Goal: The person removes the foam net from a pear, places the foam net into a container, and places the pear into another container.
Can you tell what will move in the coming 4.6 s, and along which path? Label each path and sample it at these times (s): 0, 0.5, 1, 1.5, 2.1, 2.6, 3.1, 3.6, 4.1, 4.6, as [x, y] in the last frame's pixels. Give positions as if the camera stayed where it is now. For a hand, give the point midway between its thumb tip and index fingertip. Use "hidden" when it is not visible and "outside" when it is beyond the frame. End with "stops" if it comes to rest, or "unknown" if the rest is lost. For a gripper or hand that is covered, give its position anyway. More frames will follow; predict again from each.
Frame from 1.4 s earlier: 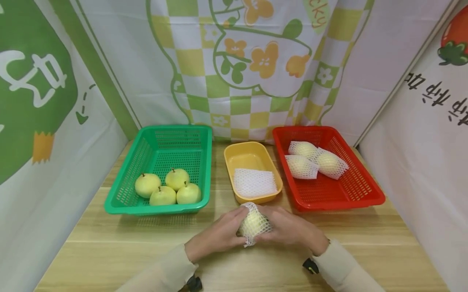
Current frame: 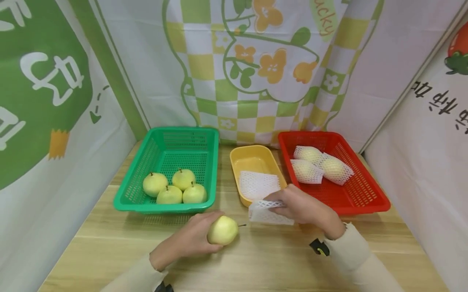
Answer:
yellow pear: [223, 230] [221, 232] [221, 232] [221, 232] [221, 232] [222, 232] [223, 232] [223, 234] [206, 192] [171, 157]
white foam net: [269, 213] [261, 166] [255, 184] [253, 184] [252, 183] [259, 184] stops
left hand: [218, 227] [215, 229] [215, 230] [216, 229] [216, 229] [216, 229] [217, 228] [218, 232] [204, 192] [170, 157]
right hand: [260, 208] [252, 164] [246, 179] [243, 187] [244, 187] [263, 178] [275, 190] [276, 194] stops

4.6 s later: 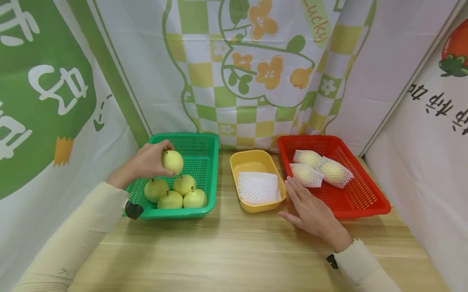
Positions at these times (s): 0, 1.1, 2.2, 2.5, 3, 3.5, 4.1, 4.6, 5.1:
yellow pear: [172, 162] [172, 173] stops
yellow pear: [303, 174] [303, 174] [303, 174] [303, 174] [303, 174] [303, 174] [299, 171] [301, 166] [286, 170]
white foam net: [306, 175] [306, 175] [306, 175] [306, 175] [306, 175] [305, 176] [297, 171] [300, 166] [283, 170]
left hand: [170, 162] [169, 173] [208, 195] [214, 202] stops
right hand: [275, 197] [276, 197] [276, 196] [276, 197] [293, 170] [290, 171] [286, 171] [290, 165] [277, 171]

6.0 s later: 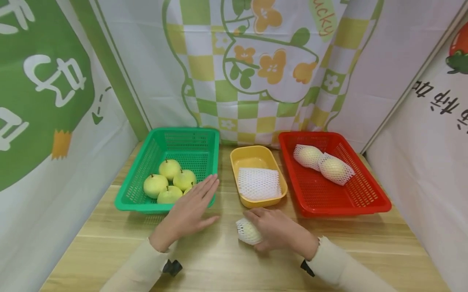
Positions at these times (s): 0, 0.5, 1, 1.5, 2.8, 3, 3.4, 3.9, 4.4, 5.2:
yellow pear: [252, 231] [254, 235] [256, 235] [255, 235] [238, 236] [232, 235] stops
white foam net: [249, 231] [255, 235] [258, 235] [258, 235] [257, 238] [260, 235] [271, 205] [255, 152] [251, 163] [252, 162]
left hand: [213, 198] [221, 234] [239, 228] [241, 231] [233, 232] [228, 231] [223, 232] stops
right hand: [244, 227] [252, 230] [255, 231] [253, 229] [248, 238] [254, 234] [264, 201] [251, 152] [243, 164] [244, 152]

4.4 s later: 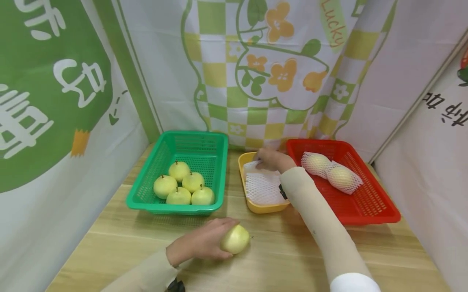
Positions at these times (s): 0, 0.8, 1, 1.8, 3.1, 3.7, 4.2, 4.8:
yellow pear: [235, 239] [235, 237] [235, 237] [236, 237] [208, 151] [188, 141] [182, 150] [192, 153]
left hand: [229, 235] [229, 235] [230, 235] [230, 234] [204, 154] [183, 141] [176, 149] [172, 155]
right hand: [251, 168] [253, 156] [258, 158] [286, 200] stops

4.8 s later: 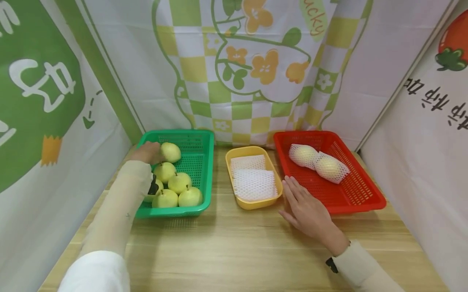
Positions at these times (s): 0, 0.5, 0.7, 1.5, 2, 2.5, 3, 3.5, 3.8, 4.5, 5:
yellow pear: [305, 156] [305, 156] [305, 156] [305, 156] [305, 156] [301, 154] [300, 154] [297, 151] [292, 136] [266, 202] [258, 235]
white foam net: [303, 156] [303, 156] [303, 156] [303, 156] [303, 156] [298, 154] [297, 154] [294, 151] [289, 136] [261, 202] [253, 235]
left hand: [156, 157] [160, 148] [171, 148] [211, 199] stops

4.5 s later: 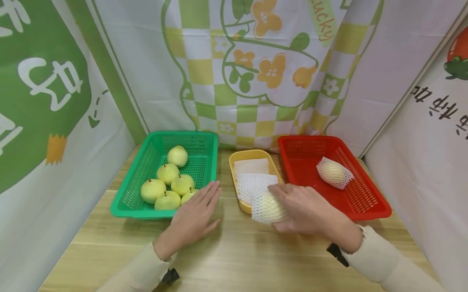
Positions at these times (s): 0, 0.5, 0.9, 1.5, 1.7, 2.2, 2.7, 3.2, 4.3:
yellow pear: [271, 207] [262, 240] [262, 241] [265, 239] [266, 238] [266, 239] [264, 238] [247, 240] [227, 241]
white foam net: [268, 207] [257, 240] [259, 240] [264, 239] [265, 238] [265, 238] [265, 238] [265, 240] [264, 168]
right hand: [265, 203] [254, 238] [255, 235] [261, 235] [262, 235] [259, 235] [258, 236] [264, 239] [265, 167]

